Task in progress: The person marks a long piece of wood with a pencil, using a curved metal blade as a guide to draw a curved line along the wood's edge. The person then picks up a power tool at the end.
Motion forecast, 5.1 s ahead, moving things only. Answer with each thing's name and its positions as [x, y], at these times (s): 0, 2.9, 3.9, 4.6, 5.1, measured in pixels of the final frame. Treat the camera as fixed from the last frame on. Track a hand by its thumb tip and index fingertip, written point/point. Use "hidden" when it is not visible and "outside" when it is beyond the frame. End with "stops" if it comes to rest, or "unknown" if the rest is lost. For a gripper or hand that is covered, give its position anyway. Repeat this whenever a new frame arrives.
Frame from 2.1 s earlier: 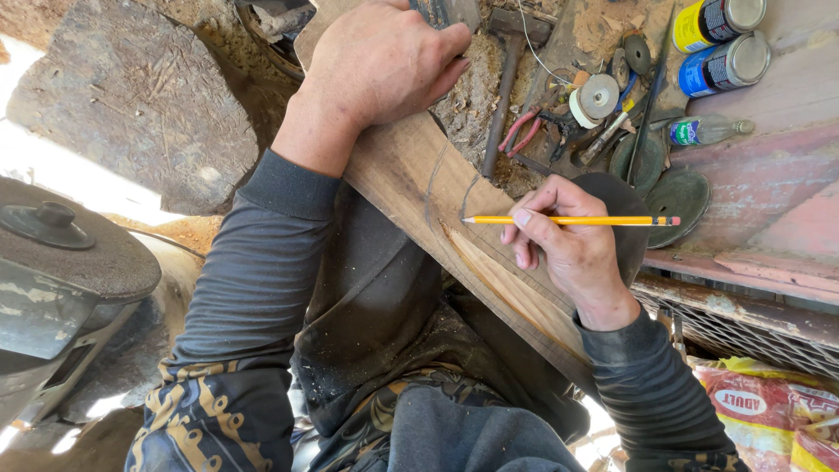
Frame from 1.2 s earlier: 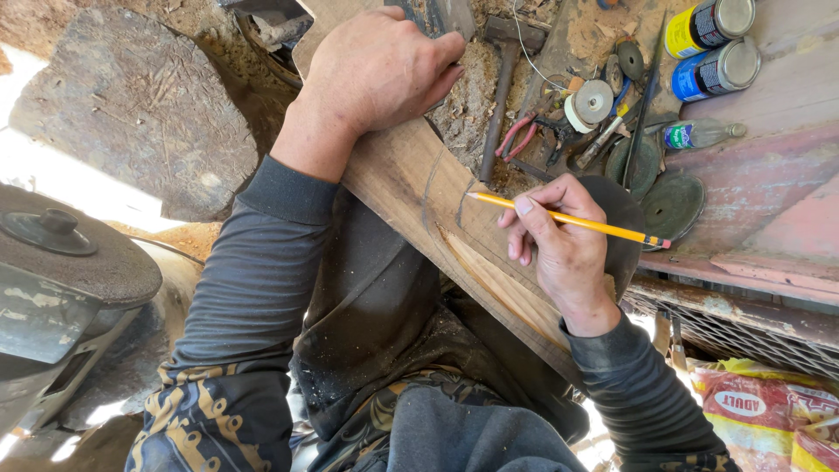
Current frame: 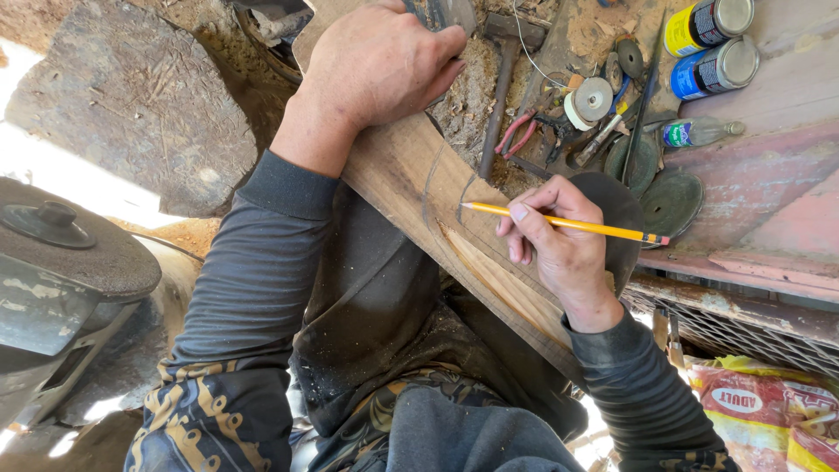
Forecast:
yellow pencil: [565, 223] [620, 185] stops
long wooden plank: [435, 199] hidden [832, 266] stops
curved metal blade: [442, 13] hidden [440, 71] stops
green corded electric planer: hidden outside outside [788, 446] hidden
left hand: [456, 63]/[435, 54] [734, 461]/[828, 465] [626, 378]/[624, 363] [618, 310]/[651, 292] unknown
right hand: [519, 206]/[526, 216] [532, 470]/[526, 465] outside [651, 431]/[682, 388] outside

